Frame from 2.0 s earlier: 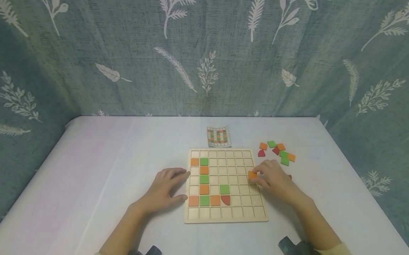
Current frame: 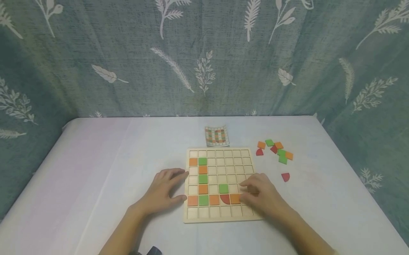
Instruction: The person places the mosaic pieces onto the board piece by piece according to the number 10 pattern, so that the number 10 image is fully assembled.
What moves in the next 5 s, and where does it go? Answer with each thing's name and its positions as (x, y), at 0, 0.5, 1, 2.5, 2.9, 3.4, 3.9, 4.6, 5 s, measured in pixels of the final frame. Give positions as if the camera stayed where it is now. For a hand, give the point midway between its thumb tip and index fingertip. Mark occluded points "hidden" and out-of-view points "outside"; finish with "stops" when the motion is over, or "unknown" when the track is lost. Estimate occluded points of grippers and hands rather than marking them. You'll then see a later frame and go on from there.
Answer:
red quarter-circle tile: (286, 177) (286, 177) (286, 177) (275, 177) (263, 184) (249, 196) (244, 198) stops
right hand: (233, 191) (264, 179) (280, 177) (265, 178) (253, 185) (239, 197) (237, 198) (247, 181) (267, 164)

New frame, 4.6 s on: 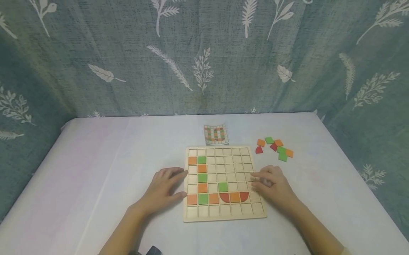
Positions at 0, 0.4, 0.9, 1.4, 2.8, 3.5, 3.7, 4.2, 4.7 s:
green square tile: (282, 157) (283, 157) (283, 157) (280, 161) (248, 178) (242, 187) stops
right hand: (247, 179) (267, 162) (277, 160) (276, 161) (245, 178) (239, 187) (241, 183) (257, 165) (276, 152)

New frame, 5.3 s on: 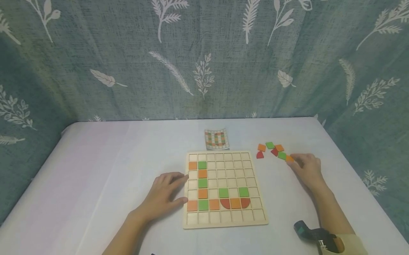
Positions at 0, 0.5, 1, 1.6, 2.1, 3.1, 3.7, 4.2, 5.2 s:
orange square tile: (289, 159) (284, 160) (267, 162) (246, 173) (241, 181) stops
green square tile: (282, 156) (282, 156) (282, 156) (282, 156) (282, 156) (282, 156) (282, 156) (280, 156) (267, 156)
right hand: (284, 158) (278, 161) (262, 163) (239, 175) (235, 181) (245, 170) (267, 152) (274, 157) (262, 157)

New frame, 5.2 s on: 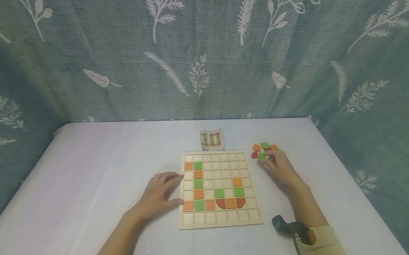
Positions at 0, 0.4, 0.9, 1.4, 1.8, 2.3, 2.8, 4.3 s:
green square tile: (261, 156) (248, 160) (237, 170) (235, 173) stops
red quarter-circle tile: (254, 155) (254, 155) (254, 155) (254, 155) (254, 155) (254, 155) (255, 160) (233, 162)
right hand: (257, 157) (244, 161) (231, 171) (231, 171) (242, 161) (249, 155) (251, 160) (224, 163)

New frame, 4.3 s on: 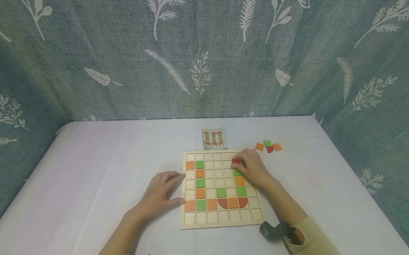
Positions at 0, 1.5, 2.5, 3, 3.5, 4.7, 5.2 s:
orange square tile: (259, 147) (260, 146) (250, 147) (239, 155) (227, 164) stops
right hand: (226, 162) (255, 145) (245, 148) (235, 156) (223, 163) (250, 148) (266, 148)

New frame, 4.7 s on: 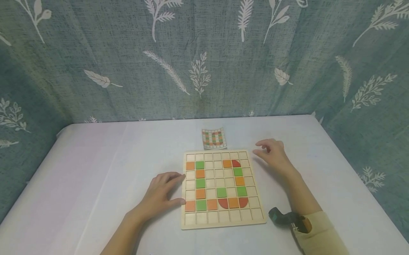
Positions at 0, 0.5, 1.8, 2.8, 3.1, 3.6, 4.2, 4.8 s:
red quarter-circle tile: hidden (270, 148) (260, 155) (257, 155) (257, 158) (255, 158) (249, 157) (239, 162)
right hand: (250, 148) (266, 148) (257, 155) (250, 155) (252, 157) (252, 159) (246, 159) (236, 164)

